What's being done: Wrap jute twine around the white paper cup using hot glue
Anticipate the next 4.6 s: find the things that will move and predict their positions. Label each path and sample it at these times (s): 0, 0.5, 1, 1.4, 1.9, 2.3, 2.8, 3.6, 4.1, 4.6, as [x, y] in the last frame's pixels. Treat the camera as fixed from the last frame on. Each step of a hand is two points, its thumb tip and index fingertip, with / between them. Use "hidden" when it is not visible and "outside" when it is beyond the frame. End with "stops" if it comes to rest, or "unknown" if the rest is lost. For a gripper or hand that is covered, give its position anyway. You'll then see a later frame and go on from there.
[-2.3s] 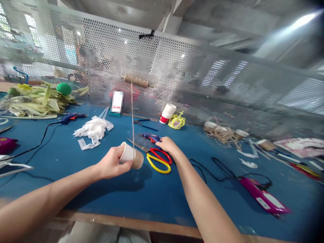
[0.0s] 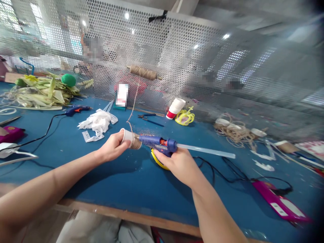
left hand: [131, 141]/[135, 142] [130, 138]/[136, 137] [131, 144]/[132, 150] [131, 139]/[135, 140] [130, 138]/[135, 140] [131, 144]/[132, 150] [129, 138]/[134, 139] [130, 140]/[133, 145] [131, 140]/[133, 144] [132, 145]/[128, 151]
right hand: [156, 150]/[154, 153] [154, 152]/[154, 157] [158, 149]/[156, 153] [156, 152]/[155, 154] [156, 152]/[157, 157] [158, 149]/[156, 152] [155, 153]/[156, 159] [157, 150]/[158, 157] [157, 150]/[155, 154] [157, 145]/[166, 156]

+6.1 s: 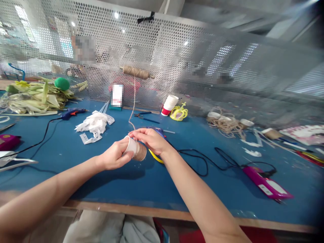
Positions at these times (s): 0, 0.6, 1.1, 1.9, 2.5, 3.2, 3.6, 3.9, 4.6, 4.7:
white paper cup wrapped in twine: [136, 149] [135, 148] [136, 148] [133, 144] [131, 135] [127, 141] [129, 144] [133, 151] [145, 190] [146, 190]
jute twine strand: [133, 111] [133, 113] [132, 112] [131, 110] [127, 107] [128, 109] [129, 109] [134, 112] [127, 114] [123, 115]
left hand: [133, 152]/[131, 156] [134, 148]/[132, 153] [135, 150]/[132, 154] [131, 141]/[133, 143] [129, 133]/[132, 134] [130, 137]/[131, 138] [132, 143]/[133, 143] [134, 155]/[130, 156] [143, 197]/[136, 196] [143, 198]/[135, 196]
right hand: [134, 131]/[131, 136] [138, 129]/[138, 131] [136, 132]/[136, 136] [139, 126]/[135, 134] [137, 143]/[138, 131] [137, 150]/[133, 142] [139, 139]/[138, 138] [130, 124]/[129, 129] [128, 138]/[119, 139] [124, 148]/[114, 152]

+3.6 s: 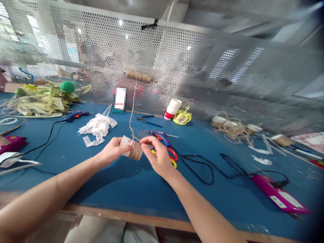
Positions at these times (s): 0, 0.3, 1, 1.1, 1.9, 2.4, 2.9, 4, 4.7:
white paper cup wrapped in twine: [132, 148] [135, 155] [148, 198] [148, 198] [133, 147] [131, 143] stops
blue hot glue gun: [160, 136] [160, 136] [160, 136] [160, 136] [160, 133] [158, 140] [157, 142] [157, 145] [157, 146]
jute twine strand: [132, 113] [137, 116] [130, 118] [126, 119] [137, 116] stops
left hand: [134, 148]/[135, 147] [137, 160]/[132, 161] [145, 205]/[138, 204] [145, 206]/[137, 203] [136, 150]/[132, 151] [133, 150]/[128, 152] [132, 148]/[132, 151] [132, 147]/[131, 152] [132, 147]/[133, 148]
right hand: [141, 144]/[140, 142] [132, 128]/[131, 133] [130, 142]/[121, 143] [126, 152]/[116, 156] [162, 138]/[162, 136] [154, 147]/[154, 149] [153, 150]/[159, 156] [155, 151]/[163, 162] [155, 152]/[161, 161]

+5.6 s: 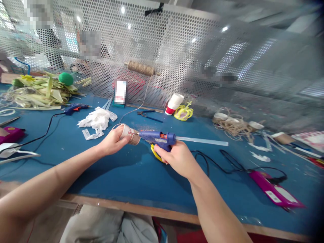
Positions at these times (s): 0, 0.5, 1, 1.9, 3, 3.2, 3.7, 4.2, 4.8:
right hand: [154, 145]/[160, 155] [154, 146]/[156, 154] [152, 147]/[154, 154] [154, 145]/[154, 150] [157, 145]/[155, 149] [157, 145]/[155, 146] [154, 148]/[156, 154] [157, 146]/[158, 153] [157, 144]/[165, 155]

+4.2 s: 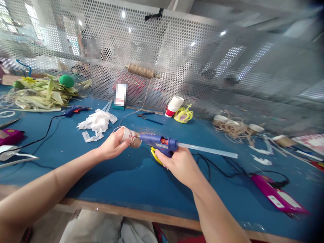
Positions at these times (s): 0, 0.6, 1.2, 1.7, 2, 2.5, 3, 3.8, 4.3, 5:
white paper cup wrapped in twine: [131, 138] [134, 140] [134, 143] [138, 153] [138, 150] [139, 152] [139, 152] [140, 152] [133, 141] [134, 137]
blue hot glue gun: [159, 142] [161, 139] [162, 128] [160, 131] stops
left hand: [131, 139]/[134, 142] [132, 144]/[130, 150] [133, 146]/[131, 152] [137, 155]/[134, 160] [138, 148]/[139, 149] [139, 152]/[140, 154] [139, 151]/[140, 153] [137, 155]/[137, 160] [133, 134]/[138, 138] [133, 139]/[138, 133]
right hand: [157, 149]/[158, 156] [156, 147]/[165, 158] [160, 129]/[163, 135] [125, 141]/[125, 141] [147, 125]/[150, 126] [145, 126]/[149, 129] [150, 126]/[152, 129] [142, 133]/[144, 136] [143, 128]/[142, 133] [136, 143]/[139, 130]

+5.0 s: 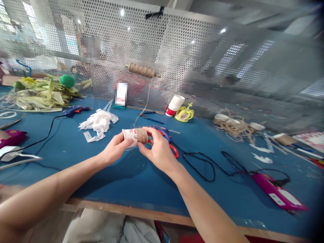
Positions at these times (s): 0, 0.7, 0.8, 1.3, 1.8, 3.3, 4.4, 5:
blue hot glue gun: [163, 133] [163, 133] [163, 133] [161, 131] [173, 126] [154, 147] [164, 142] [159, 145]
left hand: [135, 139]/[140, 133] [136, 141]/[136, 138] [136, 140]/[136, 138] [135, 135]/[134, 143] [133, 137]/[128, 146] [130, 133]/[129, 140] [133, 140]/[132, 147] [131, 135]/[132, 140]
right hand: [138, 143]/[141, 130] [139, 152]/[142, 141] [143, 148]/[146, 137] [163, 137]/[164, 136] [165, 133]/[163, 134] [153, 151]/[154, 154] [158, 149]/[165, 160] [155, 151]/[160, 162]

